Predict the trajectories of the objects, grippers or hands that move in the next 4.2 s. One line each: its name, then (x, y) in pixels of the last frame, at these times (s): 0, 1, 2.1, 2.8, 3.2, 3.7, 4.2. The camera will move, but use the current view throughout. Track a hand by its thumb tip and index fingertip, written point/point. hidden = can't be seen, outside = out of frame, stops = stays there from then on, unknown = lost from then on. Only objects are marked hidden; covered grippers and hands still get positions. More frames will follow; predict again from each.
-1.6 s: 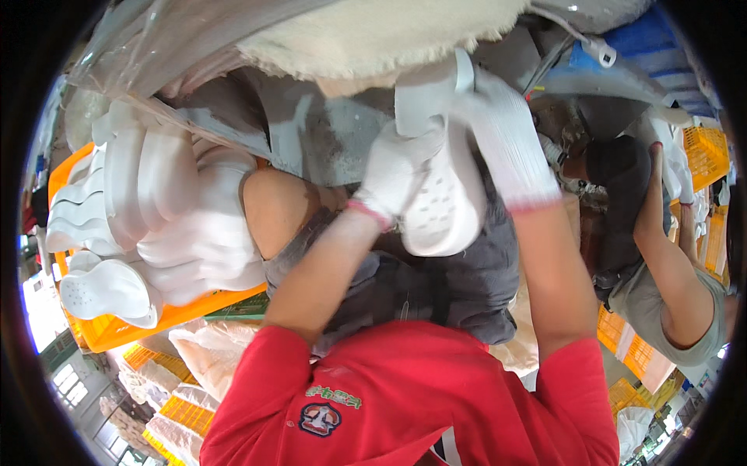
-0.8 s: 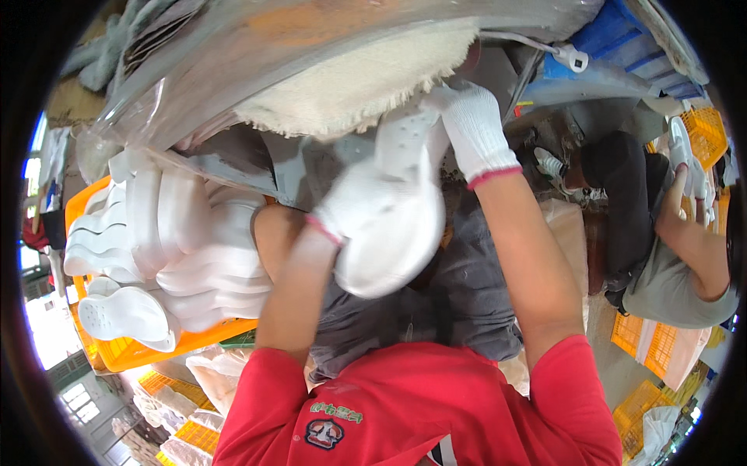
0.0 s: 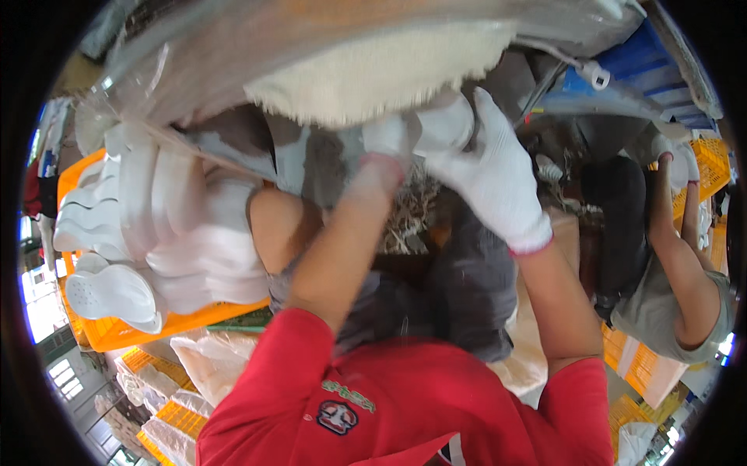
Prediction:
white foam clog sole: (441, 123) (425, 186) (388, 133) (436, 207) (436, 193) hidden hidden
white foam clog sole: (117, 181) (117, 181) (117, 181) (117, 181) (117, 181) (113, 195) (103, 326)
left hand: (413, 130)/(409, 122) (386, 115)/(423, 119) (374, 114)/(385, 91) (363, 135)/(396, 125) (383, 147)/(410, 167) (180, 222)/(158, 199) (178, 307)/(164, 286)
right hand: (449, 161)/(468, 100) (375, 197)/(381, 167) (357, 158)/(386, 138) (465, 230)/(469, 193) (484, 220)/(490, 189) (387, 266)/(380, 225) (224, 334)/(192, 257)

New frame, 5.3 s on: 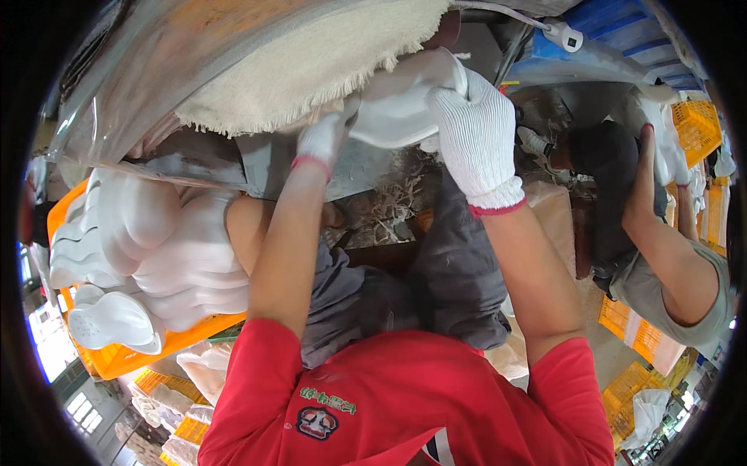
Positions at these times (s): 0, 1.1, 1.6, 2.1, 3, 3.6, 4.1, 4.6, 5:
white foam clog sole: (403, 103) (459, 100) (388, 182) (371, 177) (353, 123) (367, 180) (350, 127) (347, 139) (374, 176)
left hand: (359, 107)/(345, 103) (429, 87)/(428, 85) (400, 157)/(393, 141) (333, 115)/(386, 107) (392, 127)/(378, 111) (323, 108)/(377, 106) (306, 112)/(353, 97) (297, 87)/(344, 77) (332, 98)/(366, 111)
right hand: (441, 96)/(438, 89) (457, 144)/(524, 94) (407, 89)/(418, 74) (415, 221)/(388, 189) (330, 138)/(349, 128) (353, 241)/(377, 179) (335, 160)/(357, 130) (370, 199)/(378, 179) (430, 231)/(426, 206)

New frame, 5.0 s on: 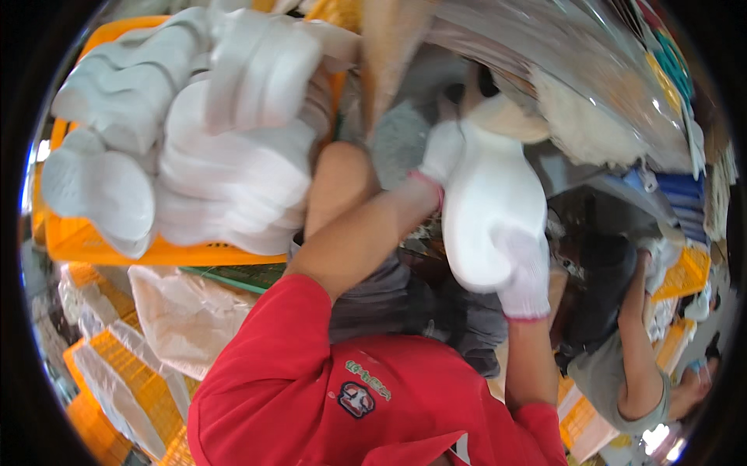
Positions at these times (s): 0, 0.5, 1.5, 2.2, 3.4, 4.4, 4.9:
white foam clog sole: (493, 198) (504, 223) hidden hidden hidden hidden hidden
white foam clog sole: (228, 70) (228, 70) (223, 52) (136, 204) (501, 154) (537, 150) (519, 198)
left hand: (481, 116)/(491, 140) (499, 243)/(506, 208) (266, 126)/(244, 104) (177, 218)/(158, 180) (452, 141)/(423, 122) (507, 109)/(508, 109) (517, 148)/(514, 140)
right hand: (503, 260)/(503, 239) (492, 265)/(496, 259) (526, 317)/(542, 300) (285, 215)/(316, 98) (547, 162)/(543, 160) (551, 170)/(570, 158) (525, 180)/(555, 146)

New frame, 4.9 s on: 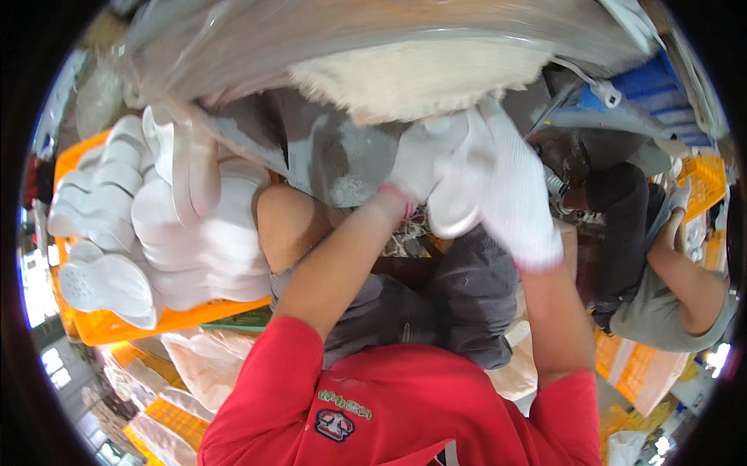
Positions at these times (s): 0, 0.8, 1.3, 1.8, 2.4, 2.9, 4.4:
white foam clog sole: (461, 175) (403, 133) (427, 167) (424, 195) (428, 168) (443, 206) (494, 255)
white foam clog sole: (175, 163) (175, 163) (175, 163) (175, 163) (175, 163) (175, 163) (73, 276)
white foam clog sole: (204, 169) (204, 169) (204, 169) (204, 169) (204, 169) (204, 169) (105, 291)
left hand: (452, 120)/(451, 112) (383, 105)/(409, 97) (398, 121)/(429, 122) (366, 132)/(431, 136) (376, 133)/(434, 133) (364, 127)/(408, 117) (68, 247)/(36, 266)
right hand: (457, 153)/(480, 102) (408, 163)/(408, 143) (389, 166)/(396, 142) (402, 254)/(414, 201) (409, 230)/(412, 158) (464, 233)/(454, 206) (551, 245)/(555, 217)

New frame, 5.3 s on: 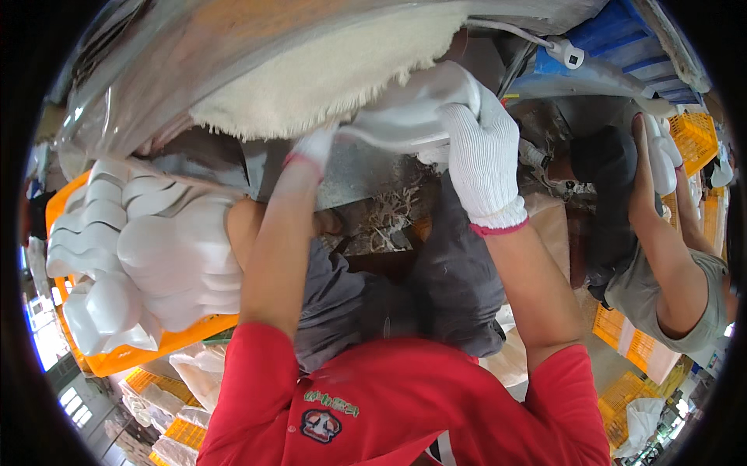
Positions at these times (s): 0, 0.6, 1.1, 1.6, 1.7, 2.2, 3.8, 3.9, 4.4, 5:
white foam clog sole: (409, 111) (411, 187) (410, 103) (411, 119) (417, 134) (362, 151) (418, 210) (397, 179) (393, 170) hidden
white foam clog sole: (105, 309) (105, 309) (105, 309) (105, 309) (105, 309) (105, 309) (105, 309) (105, 309) (105, 309) (94, 335)
left hand: (359, 102)/(343, 102) (414, 153)/(416, 140) (381, 107)/(371, 100) (409, 112)/(418, 105) (382, 105)/(413, 105) (343, 109)/(372, 105) (331, 129)/(379, 112) (332, 108)/(353, 94) (346, 108)/(353, 98) (143, 304)/(112, 301)
right hand: (456, 112)/(452, 82) (429, 111)/(433, 103) (440, 97)/(466, 76) (435, 183)/(433, 143) (440, 192)/(416, 162) (352, 170)/(339, 149) (432, 267)/(445, 232) (424, 244)/(419, 201) (403, 229)/(402, 192) (517, 251)/(520, 219)

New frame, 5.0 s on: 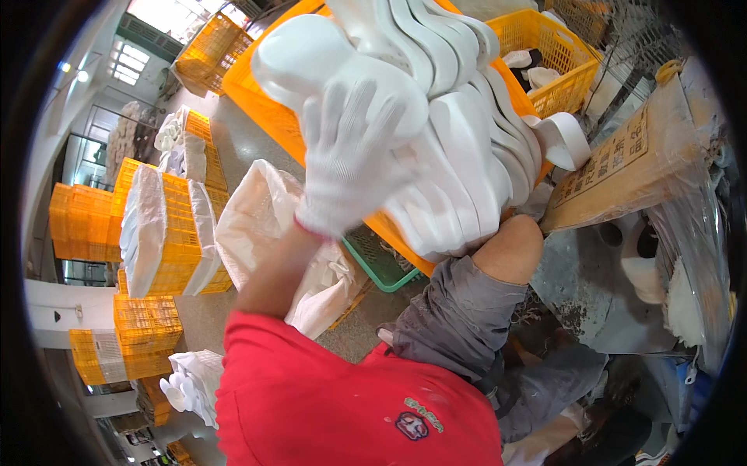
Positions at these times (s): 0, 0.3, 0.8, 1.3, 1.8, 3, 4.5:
white foam clog sole: (338, 79) (219, 49) (605, 385) (605, 304) (623, 363) (615, 330) (592, 319)
left hand: (417, 153)/(413, 109) (313, 80)/(313, 44) (614, 332)/(620, 329) (591, 299)/(585, 255) (638, 326)/(632, 332) (634, 297)/(630, 296) (598, 242)/(616, 284)
right hand: (554, 423)/(576, 410) (557, 394)/(580, 376) (586, 416)/(601, 414) (639, 319)/(639, 316) (611, 368)/(635, 363) (611, 356)/(641, 333) (558, 338)/(593, 324)

